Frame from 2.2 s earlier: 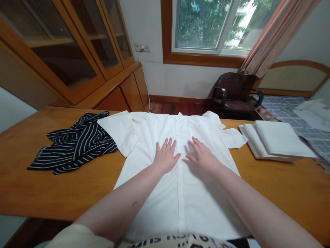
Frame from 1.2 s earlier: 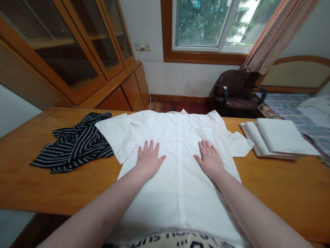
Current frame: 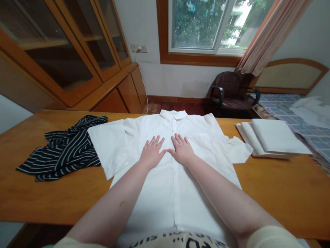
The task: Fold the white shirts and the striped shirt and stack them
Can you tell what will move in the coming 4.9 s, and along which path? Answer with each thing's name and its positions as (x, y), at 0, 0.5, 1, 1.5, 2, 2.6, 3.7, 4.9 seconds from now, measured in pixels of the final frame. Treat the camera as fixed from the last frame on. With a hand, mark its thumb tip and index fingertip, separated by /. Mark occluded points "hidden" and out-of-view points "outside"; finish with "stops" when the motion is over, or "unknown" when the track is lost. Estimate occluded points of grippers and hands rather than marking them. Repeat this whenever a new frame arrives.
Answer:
left hand: (165, 149)/(163, 138) (147, 145)/(144, 136) (133, 143)/(125, 132) (127, 152)/(124, 152) (171, 150)/(172, 143) (127, 130)/(126, 124) (130, 133)/(131, 131) (136, 129)/(134, 133)
right hand: (168, 148)/(173, 136) (187, 146)/(194, 135) (187, 146)/(193, 136) (187, 146)/(193, 136) (186, 148)/(182, 142) (191, 142)/(192, 136) (218, 134)/(216, 133) (197, 137)/(196, 140)

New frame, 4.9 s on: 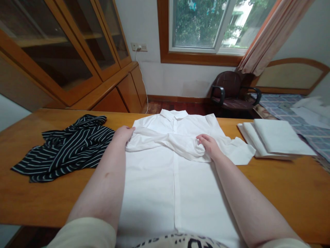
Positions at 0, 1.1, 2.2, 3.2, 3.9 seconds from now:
left hand: (136, 129)/(133, 133) (133, 129)/(138, 118) (129, 123)/(128, 123) (133, 124)/(132, 122) (127, 147)/(130, 141)
right hand: (199, 137)/(197, 140) (206, 138)/(206, 137) (211, 134)/(216, 130) (207, 136)/(210, 128) (205, 137)/(204, 133)

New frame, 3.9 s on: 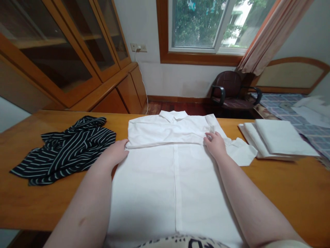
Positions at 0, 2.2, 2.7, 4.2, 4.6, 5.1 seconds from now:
left hand: (127, 148)/(130, 142) (131, 121)/(131, 122) (132, 120)/(132, 121) (133, 118)/(132, 119) (135, 120)/(131, 118) (143, 132)/(134, 126)
right hand: (205, 137)/(205, 134) (211, 136)/(210, 135) (212, 135)/(212, 133) (133, 154)/(141, 143) (134, 158)/(140, 146) (179, 133)/(180, 130)

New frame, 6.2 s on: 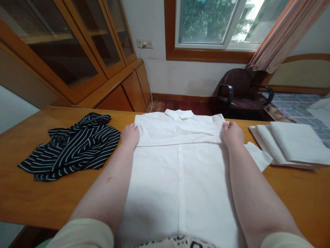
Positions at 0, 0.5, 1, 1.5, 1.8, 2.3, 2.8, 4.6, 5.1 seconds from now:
left hand: (137, 126)/(136, 125) (135, 126)/(134, 125) (136, 127)/(137, 124) (136, 128)/(138, 125) (146, 129)/(147, 124) stops
right hand: (225, 125)/(227, 126) (225, 124)/(227, 125) (222, 127)/(225, 128) (226, 126)/(226, 127) (227, 133)/(227, 129) (222, 131)/(220, 128) (212, 135)/(213, 131) (227, 137)/(228, 138) (229, 140)/(230, 139)

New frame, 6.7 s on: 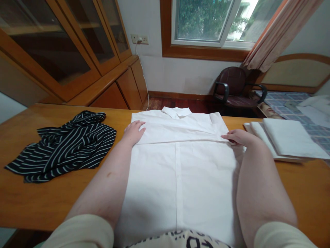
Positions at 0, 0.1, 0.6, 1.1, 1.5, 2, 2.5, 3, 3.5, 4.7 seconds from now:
left hand: (144, 127)/(145, 123) (144, 127)/(145, 123) (144, 126)/(144, 122) (144, 127)/(139, 120) (124, 123)/(127, 121) (133, 124)/(130, 118) (160, 141)/(160, 131) (146, 140)/(138, 131) (136, 114)/(133, 113) (137, 118)/(134, 112)
right hand: (220, 137)/(231, 140) (219, 136)/(231, 140) (217, 128)/(222, 132) (221, 126)/(223, 129) (221, 129)/(222, 132) (222, 128)/(223, 131) (221, 123)/(223, 126) (221, 128)/(219, 130) (218, 128)/(219, 131) (221, 125)/(222, 129)

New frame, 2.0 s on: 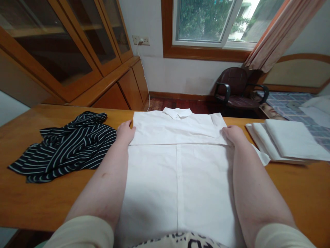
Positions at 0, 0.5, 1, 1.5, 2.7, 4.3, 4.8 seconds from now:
left hand: (134, 125)/(131, 119) (161, 141)/(161, 131) (146, 140)/(139, 132) (137, 115)/(134, 113) (138, 119)/(135, 113) (135, 117)/(138, 114) (135, 113)/(135, 114)
right hand: (224, 129)/(224, 132) (222, 124)/(224, 126) (222, 129)/(220, 131) (220, 128)/(220, 132) (223, 126)/(224, 130) (226, 121)/(225, 125) (221, 125)/(223, 130)

